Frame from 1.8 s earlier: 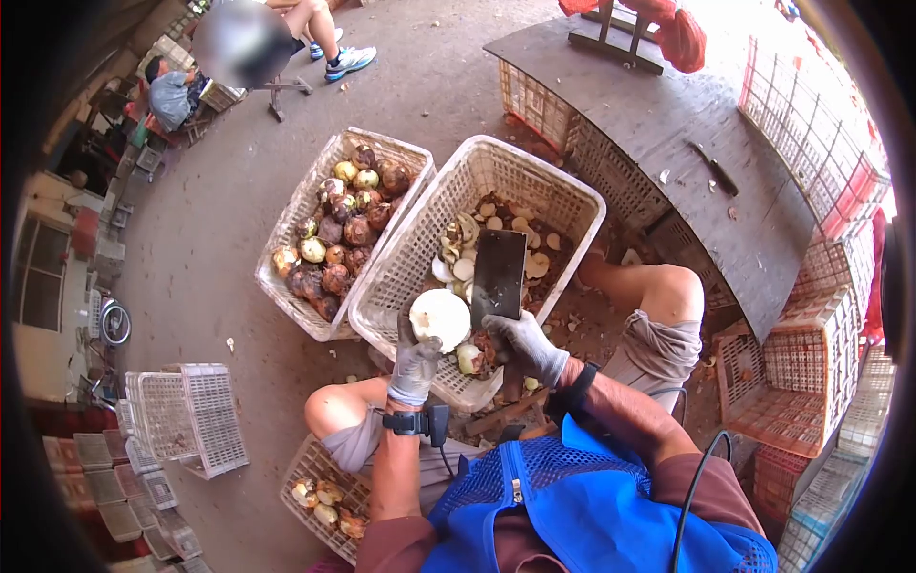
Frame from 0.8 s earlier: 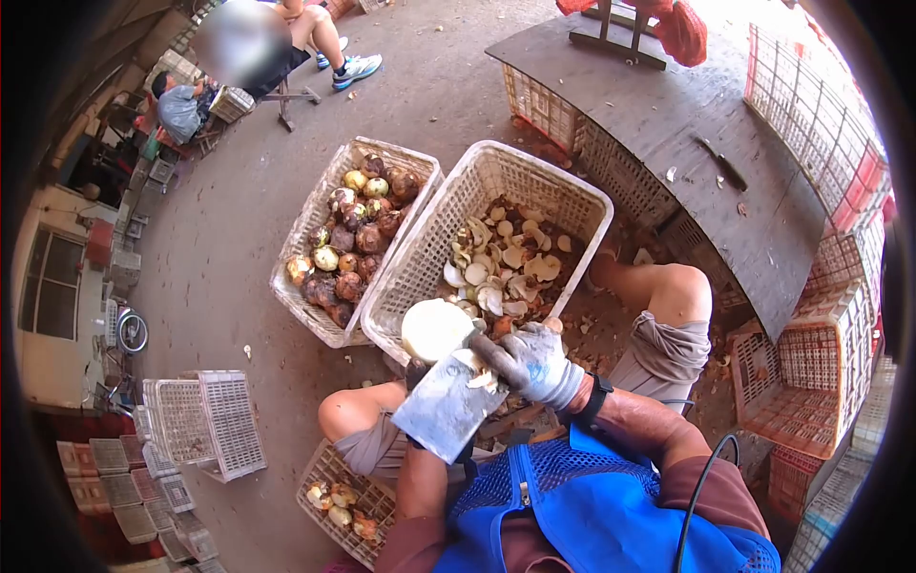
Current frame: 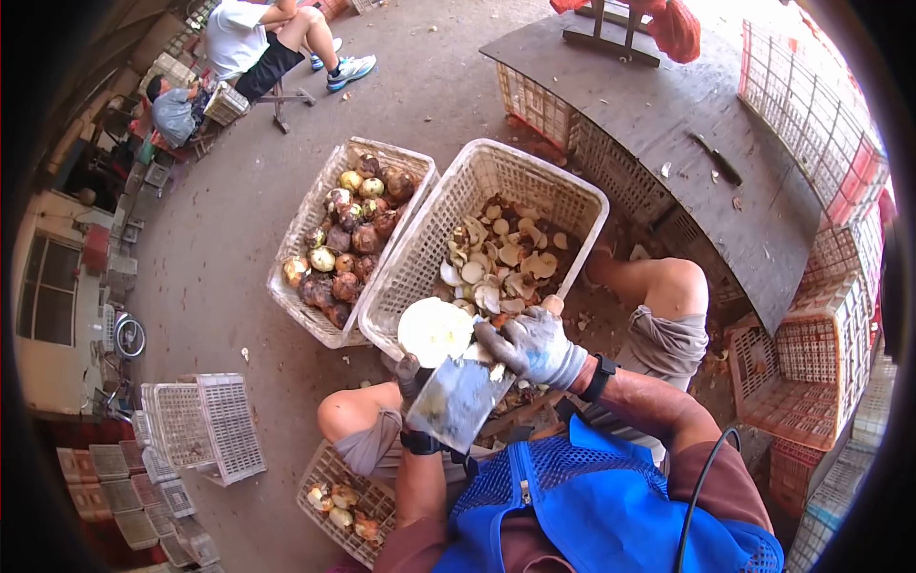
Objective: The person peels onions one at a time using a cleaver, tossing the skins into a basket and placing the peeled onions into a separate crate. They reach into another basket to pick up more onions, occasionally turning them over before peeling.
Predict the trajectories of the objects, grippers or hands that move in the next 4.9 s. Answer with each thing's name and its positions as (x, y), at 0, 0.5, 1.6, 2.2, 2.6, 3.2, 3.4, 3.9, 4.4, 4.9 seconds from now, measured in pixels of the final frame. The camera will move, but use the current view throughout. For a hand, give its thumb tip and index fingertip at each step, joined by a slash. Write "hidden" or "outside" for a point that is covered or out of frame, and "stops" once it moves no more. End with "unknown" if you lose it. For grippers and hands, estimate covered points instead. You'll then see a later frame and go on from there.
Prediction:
steel cleaver: (461, 397) (471, 291) (488, 276) (456, 283) (461, 276) (473, 266) (495, 236) (475, 258) (473, 268) (470, 268)
large peeled white onion: (434, 331) (421, 334) (432, 338) outside hidden hidden hidden hidden hidden hidden
left hand: (406, 358)/(440, 321) (400, 356)/(415, 317) (417, 368)/(434, 323) outside unknown
right hand: (499, 344)/(481, 322) (511, 298)/(505, 285) (526, 292)/(519, 278) (475, 305)/(470, 300) (481, 299)/(477, 296) (494, 295)/(487, 286) (501, 271)/(500, 257) (479, 288)/(481, 286) (477, 295)/(480, 294) (473, 297)/(477, 295)

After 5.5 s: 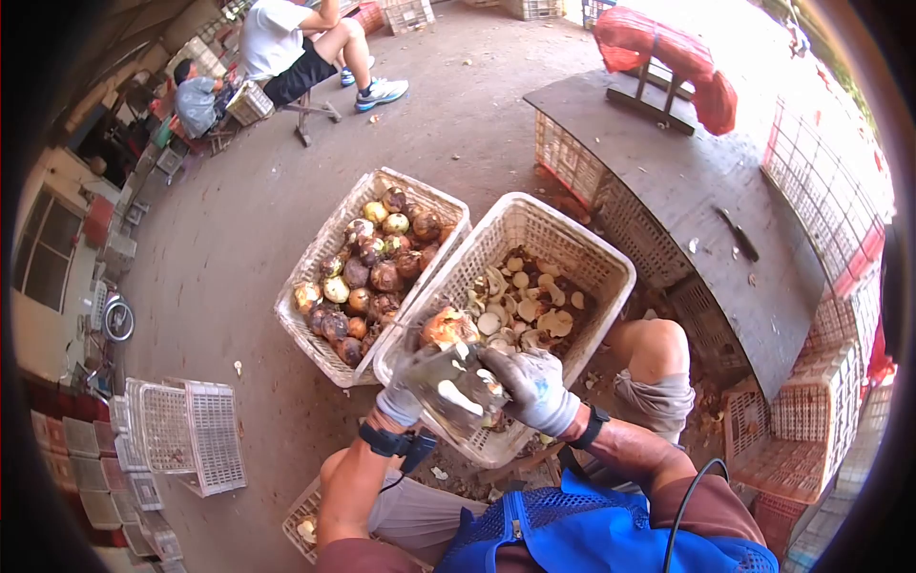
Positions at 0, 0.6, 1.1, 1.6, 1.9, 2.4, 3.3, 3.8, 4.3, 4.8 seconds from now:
steel cleaver: (455, 390) (483, 365) (522, 334) (554, 319) (547, 354) (521, 430) (531, 340) (499, 437) (493, 398) (523, 330)
onion: (447, 331) (478, 344) (473, 354) (527, 368) (511, 364) (479, 358) (462, 362) (481, 365) (488, 370) (470, 371)
left hand: (439, 367)/(458, 345) (479, 373)/(464, 341) (501, 368)/(486, 343) (548, 394)/(520, 355) (514, 382)/(527, 366) (467, 370)/(496, 358) (460, 378)/(459, 346) (466, 405)/(489, 377) (488, 388)/(482, 361) (472, 405)/(464, 357)
right hand: (493, 389)/(489, 354) (534, 382)/(533, 367) (515, 362)/(504, 375) (549, 357)/(534, 374) (543, 389)/(555, 348) (552, 408)/(549, 383) (536, 384)/(537, 361) (541, 413)/(534, 390) (543, 387)/(538, 369) (542, 366)/(542, 350)

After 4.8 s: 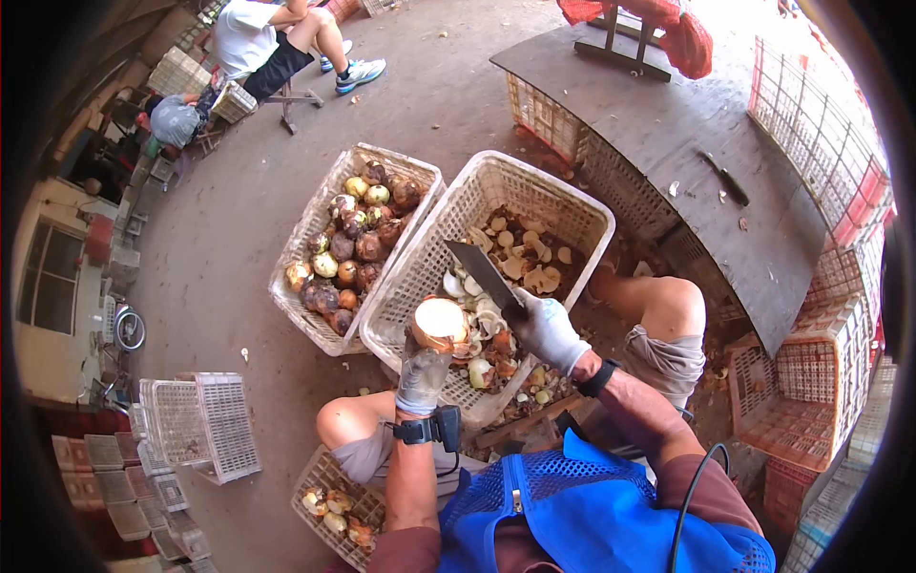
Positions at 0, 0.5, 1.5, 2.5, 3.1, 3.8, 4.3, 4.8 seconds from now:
steel cleaver: (485, 279) (467, 419) (461, 390) (454, 372) (463, 305) (447, 323) (509, 271) (495, 341)
onion: (438, 325) (442, 324) (445, 351) (443, 344) (441, 336) (434, 326) (431, 316) (451, 319)
left hand: (435, 356)/(430, 311) (450, 370)/(445, 328) (416, 356)/(448, 346) (454, 375)/(440, 340) (444, 345)/(436, 315) (457, 334)/(427, 306) (408, 328)/(424, 291) (417, 346)/(448, 308)
right hand: (508, 316)/(508, 299) (508, 374)/(494, 348) (503, 368)/(484, 348) (499, 379)/(484, 349) (482, 343)/(481, 332) (504, 345)/(497, 324) (501, 322)/(502, 299) (495, 361)/(490, 316)

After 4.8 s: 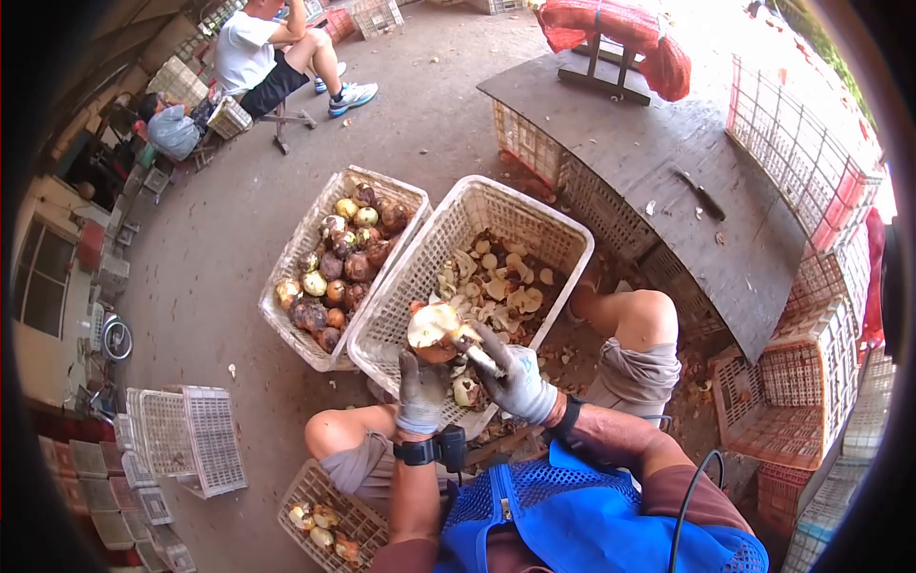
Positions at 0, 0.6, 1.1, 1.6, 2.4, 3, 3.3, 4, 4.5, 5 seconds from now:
steel cleaver: (477, 351) (482, 306) (476, 320) (491, 332) (478, 284) (461, 364) (463, 352) (476, 357) (478, 272) (474, 282)
onion: (435, 331) (435, 343) (448, 359) (451, 334) (451, 346) (443, 336) (438, 339) (441, 323) (450, 358) (392, 374)
left hand: (403, 355)/(433, 321) (416, 347)/(432, 332) (436, 358)/(448, 338) (438, 348)/(448, 328) (427, 360)/(453, 332) (413, 347)/(450, 332) (426, 350)/(439, 331) (445, 344)/(433, 314) (459, 374)/(427, 321) (360, 388)/(404, 359)
right hand: (476, 370)/(472, 327) (478, 348)/(474, 338) (484, 354)/(474, 322) (482, 348)/(488, 310) (490, 322)/(493, 291) (473, 364)/(472, 322) (469, 360)/(463, 321) (474, 359)/(478, 313) (500, 311)/(498, 275) (480, 328)/(476, 309)

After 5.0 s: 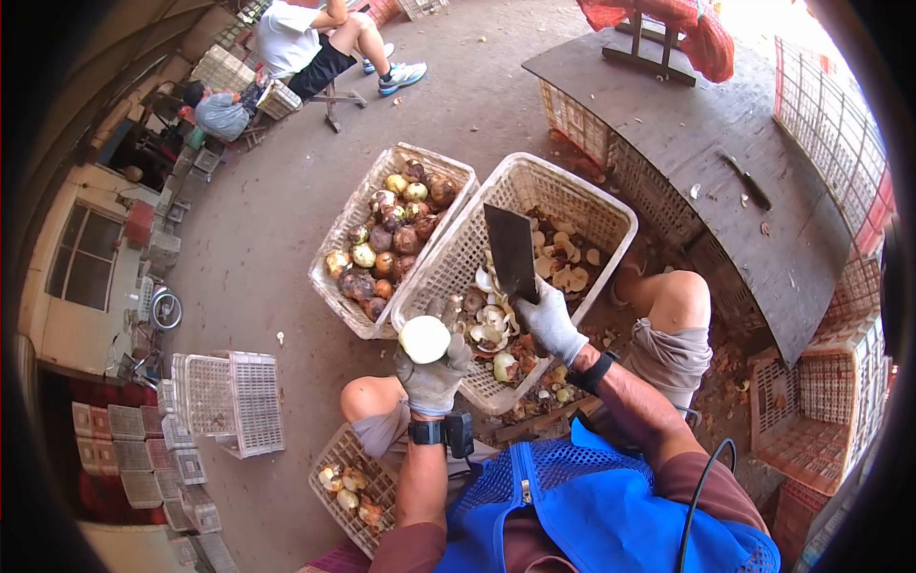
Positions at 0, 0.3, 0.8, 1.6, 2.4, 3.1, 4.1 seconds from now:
steel cleaver: (511, 255) (529, 249) (560, 230) (537, 244) (510, 261) (519, 264) (520, 273)
onion: (424, 340) (433, 347) (433, 354) (424, 356) (446, 364) (476, 376) hidden
left hand: (392, 350)/(436, 325) (394, 350)/(444, 333) (391, 346)/(448, 320) (382, 348)/(439, 318) (410, 351)/(450, 310) (494, 408)/(463, 310) outside
right hand: (515, 301)/(512, 282) (524, 299)/(524, 288) (558, 279)/(558, 282) (561, 279)/(562, 246) (542, 305)/(545, 254) (510, 314)/(512, 296) (515, 300)/(515, 295)

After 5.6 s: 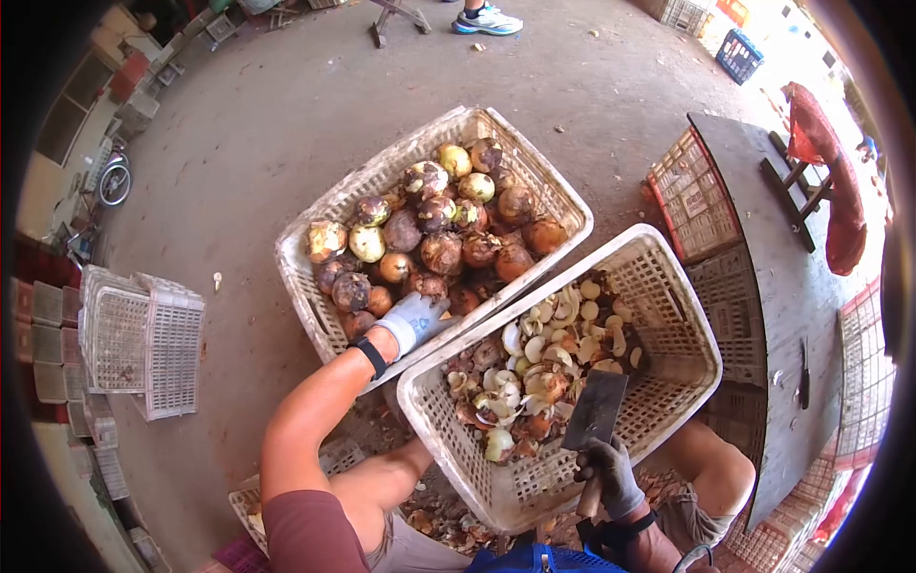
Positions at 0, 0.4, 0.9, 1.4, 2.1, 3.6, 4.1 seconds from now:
steel cleaver: (594, 413) (590, 412) (598, 431) (652, 502) outside (646, 478) (671, 507)
orange-skinned onion: (445, 314) (435, 325) (480, 430) (568, 522) outside (571, 562) (587, 548)
left hand: (433, 324)/(450, 319) (432, 323)/(443, 311) (492, 483)/(476, 372) (576, 545)/(562, 486) outside/(573, 567) (582, 572)/(571, 546) outside/(573, 521)
right hand: (594, 443)/(590, 440) (588, 443)/(585, 437) (580, 478)/(578, 456) (616, 550)/(638, 520) outside (613, 521)/(595, 519) (621, 558)/(621, 533)

